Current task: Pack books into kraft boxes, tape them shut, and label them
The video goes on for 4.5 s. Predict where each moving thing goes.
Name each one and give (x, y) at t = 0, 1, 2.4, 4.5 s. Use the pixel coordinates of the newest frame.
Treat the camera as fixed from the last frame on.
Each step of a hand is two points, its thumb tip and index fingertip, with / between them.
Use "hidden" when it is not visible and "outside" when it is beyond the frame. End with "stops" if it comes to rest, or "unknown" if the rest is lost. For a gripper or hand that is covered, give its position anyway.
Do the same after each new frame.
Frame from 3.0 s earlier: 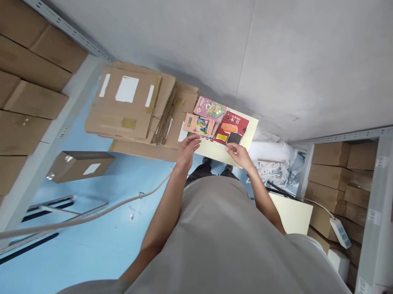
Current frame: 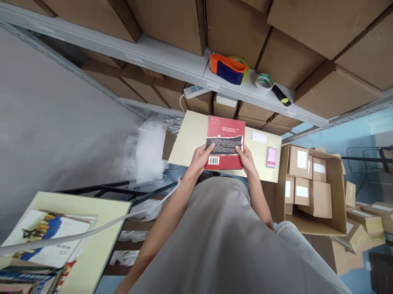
left hand: (216, 143)/(218, 146) (216, 150)/(214, 148) (226, 160)/(225, 155) (212, 146)/(212, 150)
right hand: (236, 145)/(235, 141) (234, 147)/(232, 147) (219, 149)/(221, 151) (215, 149)/(216, 144)

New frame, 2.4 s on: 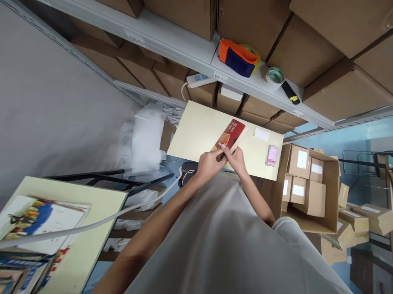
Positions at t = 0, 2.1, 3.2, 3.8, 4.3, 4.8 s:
red paperback book: (228, 137) (223, 137) (216, 143) (220, 139) (222, 133) (234, 131)
left hand: (229, 156)/(228, 151) (215, 140)/(215, 144) (198, 146)/(197, 139) (203, 142)/(201, 137) (216, 138)/(219, 127) (229, 148)/(235, 136)
right hand: (222, 145)/(224, 147) (219, 144)/(220, 139) (234, 144)/(235, 135) (235, 146)/(233, 143) (228, 136)/(229, 137) unknown

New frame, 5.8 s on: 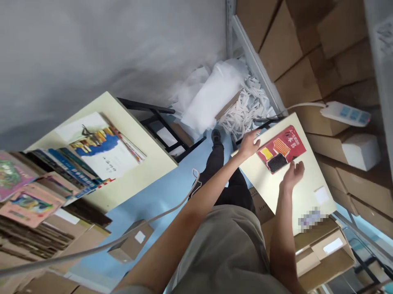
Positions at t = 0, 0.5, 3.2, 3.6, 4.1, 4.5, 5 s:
translucent white foam wrapping sheet: hidden (203, 80) (197, 89) (194, 101) (200, 87) (218, 105) (279, 154)
left hand: (256, 140)/(261, 131) (194, 107)/(192, 104) (196, 119)/(195, 118) unknown
right hand: (291, 159)/(294, 158) (195, 92)/(198, 92) (193, 118)/(194, 115) (198, 102)/(199, 104) (196, 116)/(198, 97) (224, 121)/(221, 118) (292, 177)/(287, 176)

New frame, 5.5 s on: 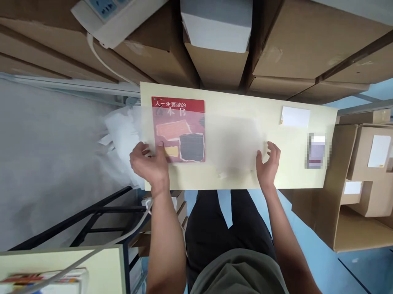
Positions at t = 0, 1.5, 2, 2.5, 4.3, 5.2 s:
red paperback book: (179, 130) (179, 130) (179, 130) (179, 130) (171, 142) (207, 151)
translucent white foam wrapping sheet: (206, 143) (280, 153) (260, 151) (235, 156) (226, 152) (233, 158)
left hand: (161, 144)/(148, 139) (219, 147)/(216, 147) (180, 144)/(159, 130) (154, 149)/(133, 136) (148, 171)/(155, 169) (161, 154)/(157, 156)
right hand: (259, 151)/(265, 142) (335, 151)/(335, 150) (327, 152)/(329, 150) (319, 156)/(327, 151) unknown

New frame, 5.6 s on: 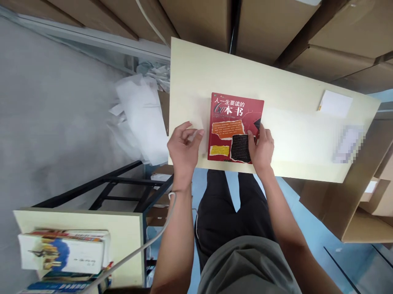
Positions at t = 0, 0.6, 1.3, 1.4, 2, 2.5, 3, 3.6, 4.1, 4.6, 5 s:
red paperback book: (235, 128) (233, 128) (264, 126) (272, 123) (280, 134) (278, 132) (234, 127) (279, 123) (271, 127) (338, 125) (311, 132)
translucent white foam wrapping sheet: (270, 137) (275, 132) (315, 130) (318, 127) (292, 133) (288, 132) (259, 125) (284, 124) (278, 127) (339, 126) (312, 133)
left hand: (205, 130)/(195, 125) (218, 129)/(209, 124) (258, 135)/(251, 129) (266, 136)/(258, 130) (263, 138)/(259, 127) (264, 131)/(259, 126) (236, 133)/(227, 123) (298, 132)/(295, 125) (260, 129)/(250, 124) (330, 144)/(323, 132) (293, 129)/(282, 121)
right hand: (250, 130)/(254, 122) (249, 131)/(254, 119) (278, 132)/(272, 121) (281, 138)/(277, 122) (293, 138)/(290, 132) (296, 138)/(293, 136) (247, 133)/(241, 127) (305, 128)/(289, 122) (289, 137)/(285, 128) (339, 141)/(325, 132) (319, 145)/(314, 140)

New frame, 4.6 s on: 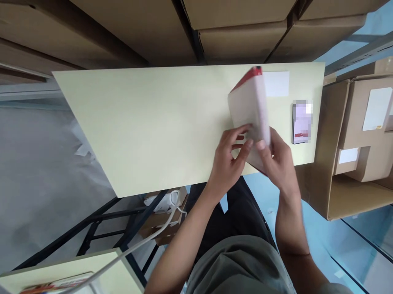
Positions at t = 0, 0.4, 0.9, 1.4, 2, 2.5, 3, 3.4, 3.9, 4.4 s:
red paperback book: (252, 117) (237, 129) (103, 125) (109, 117) (121, 110) (108, 125) stops
translucent white foam wrapping sheet: (251, 119) (237, 131) (104, 127) (110, 119) (123, 112) (108, 125) stops
left hand: (251, 141)/(248, 127) (219, 131)/(216, 122) (82, 122)/(85, 125) (93, 120)/(86, 115) (99, 113)/(84, 107) (96, 194)/(85, 174) outside outside outside outside
right hand: (255, 137)/(252, 125) (248, 142)/(251, 134) (137, 135)/(151, 112) (139, 132)/(145, 107) (139, 128)/(148, 106) (151, 226)/(158, 189) outside outside outside outside

